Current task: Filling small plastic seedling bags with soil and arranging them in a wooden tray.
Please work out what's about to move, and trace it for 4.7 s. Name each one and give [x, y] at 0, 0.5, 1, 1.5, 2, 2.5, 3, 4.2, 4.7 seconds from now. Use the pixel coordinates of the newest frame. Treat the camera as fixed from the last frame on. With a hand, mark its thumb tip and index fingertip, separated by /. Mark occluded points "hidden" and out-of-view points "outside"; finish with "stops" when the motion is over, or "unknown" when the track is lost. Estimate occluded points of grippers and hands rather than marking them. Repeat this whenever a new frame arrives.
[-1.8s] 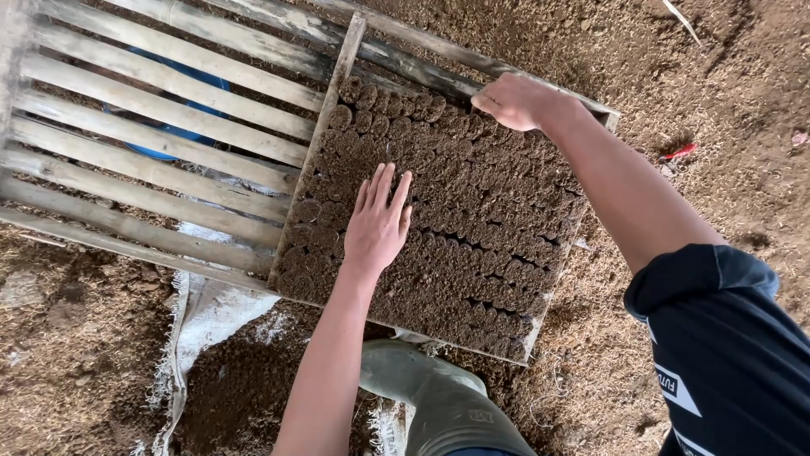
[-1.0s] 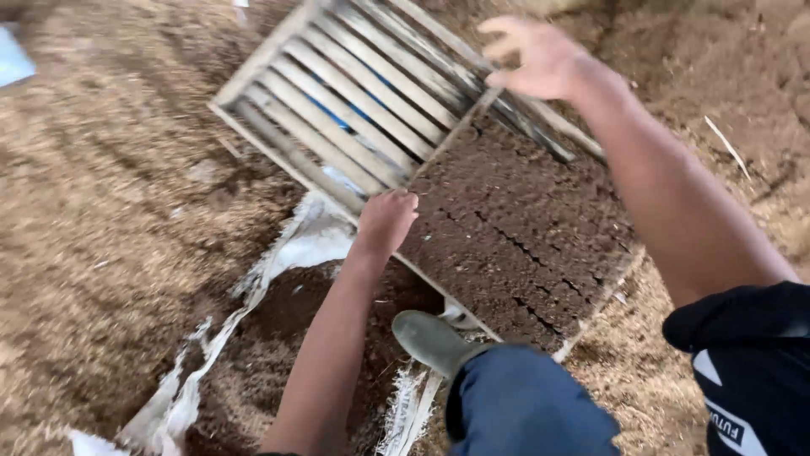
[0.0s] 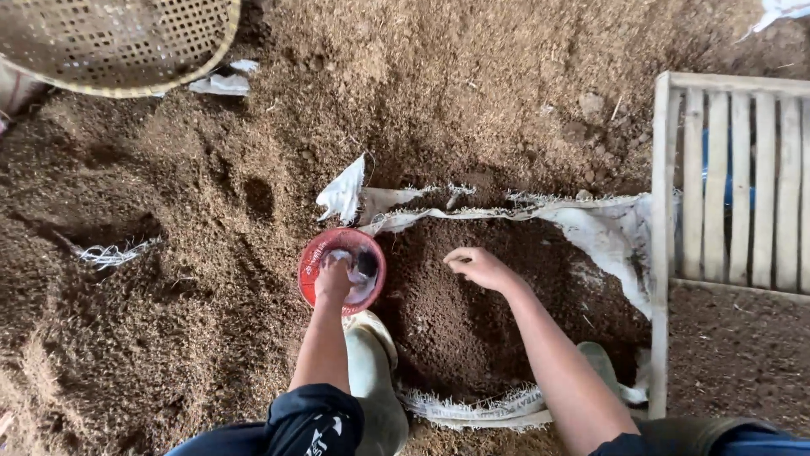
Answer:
small clear plastic seedling bag: hidden hidden [421, 210] [486, 207] [492, 197] [478, 226] [483, 217] stops
left hand: [355, 286]/[345, 267] [348, 264]/[348, 263] [408, 206]/[410, 208] [489, 203]/[492, 199] [468, 196]/[462, 202] [473, 226]/[470, 224] [479, 231]/[480, 231] [469, 214]/[473, 215] [474, 210]/[475, 211]
right hand: [451, 266]/[448, 261] [452, 258]/[453, 256] [435, 212]/[431, 215] [491, 210]/[493, 208] [505, 202]/[505, 203] [484, 222]/[487, 226] [491, 215]/[490, 218] [488, 212]/[484, 218] [478, 221]/[481, 214]

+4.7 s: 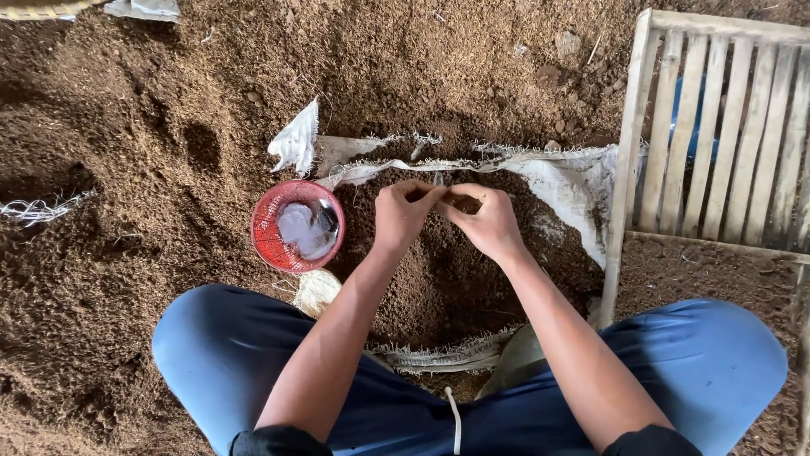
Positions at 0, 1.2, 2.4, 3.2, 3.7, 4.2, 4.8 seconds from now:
small clear plastic seedling bag: [443, 196] [446, 188] [447, 192] [444, 194] [440, 199] [437, 200] [435, 217]
left hand: [436, 191]/[438, 191] [441, 193]/[437, 190] [436, 199]/[437, 201] [439, 200]/[441, 196] [434, 203]/[438, 198] [430, 197]/[433, 198] [420, 216]/[428, 215]
right hand: [438, 205]/[443, 196] [450, 191]/[452, 191] [450, 191]/[459, 195] [444, 199]/[445, 205] [440, 204]/[440, 209] [451, 190]/[439, 203] [435, 243]/[442, 226]

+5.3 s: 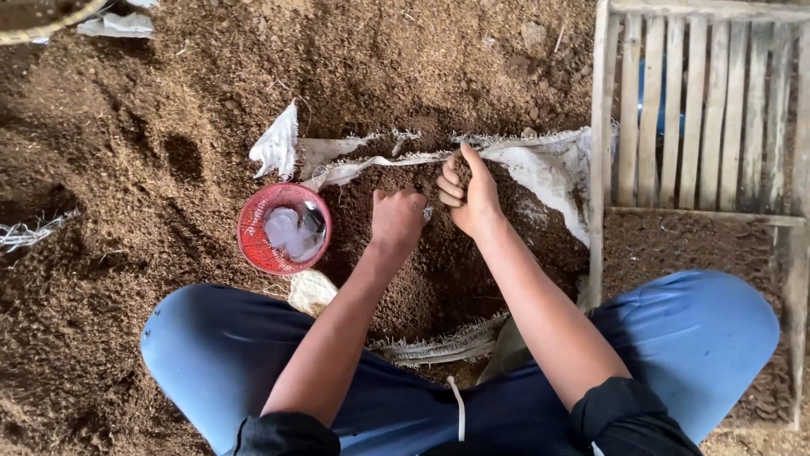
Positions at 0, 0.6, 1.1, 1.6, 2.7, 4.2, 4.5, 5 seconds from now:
small clear plastic seedling bag: [427, 213] [426, 220] [425, 223] [424, 216] [431, 212] [450, 211] [442, 210] [440, 208]
left hand: [415, 222]/[417, 217] [423, 223]/[421, 217] [424, 226]/[419, 216] [422, 226]/[419, 218] [429, 223]/[426, 214] [446, 213]/[442, 206] [444, 215]/[446, 207] [433, 203]/[435, 208]
right hand: [466, 142]/[455, 165] [484, 133]/[468, 163] [480, 143]/[463, 169] [437, 220]/[454, 194] [473, 130]/[462, 156] [437, 205]/[438, 194] [442, 207]/[437, 199] [440, 208]/[440, 201]

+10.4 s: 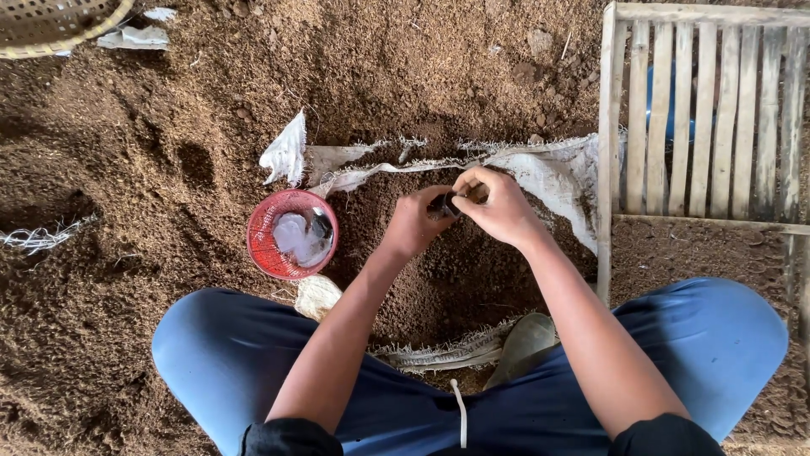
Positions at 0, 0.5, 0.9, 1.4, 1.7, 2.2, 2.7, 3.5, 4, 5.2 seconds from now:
small clear plastic seedling bag: [447, 205] [447, 207] [448, 204] [449, 200] [448, 200] [443, 203] [440, 202] [435, 207] [443, 198] [460, 195]
right hand: [456, 200]/[457, 189] [450, 198]/[460, 192] [446, 206]/[458, 192] [446, 202]/[455, 190] [446, 201]/[464, 188] [450, 199]/[459, 199] [460, 188]/[462, 184] [439, 224]/[444, 202] [498, 127]/[504, 152] [522, 90]/[520, 140]

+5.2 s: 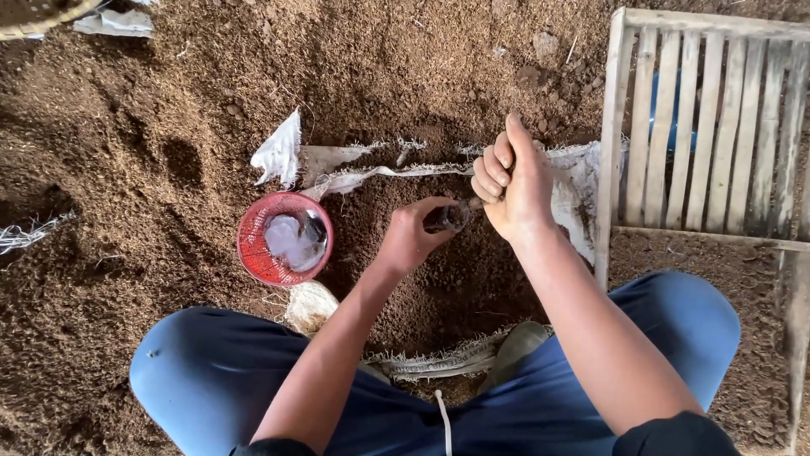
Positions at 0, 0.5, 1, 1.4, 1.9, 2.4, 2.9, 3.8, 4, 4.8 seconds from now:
right hand: [515, 119]/[512, 169] [514, 120]/[512, 172] [507, 121]/[509, 173] [506, 121]/[509, 172] [506, 122]/[503, 171] [514, 120]/[507, 172] [513, 119]/[510, 171] [513, 125]/[511, 174] [514, 125]/[513, 176] [443, 162]/[444, 165]

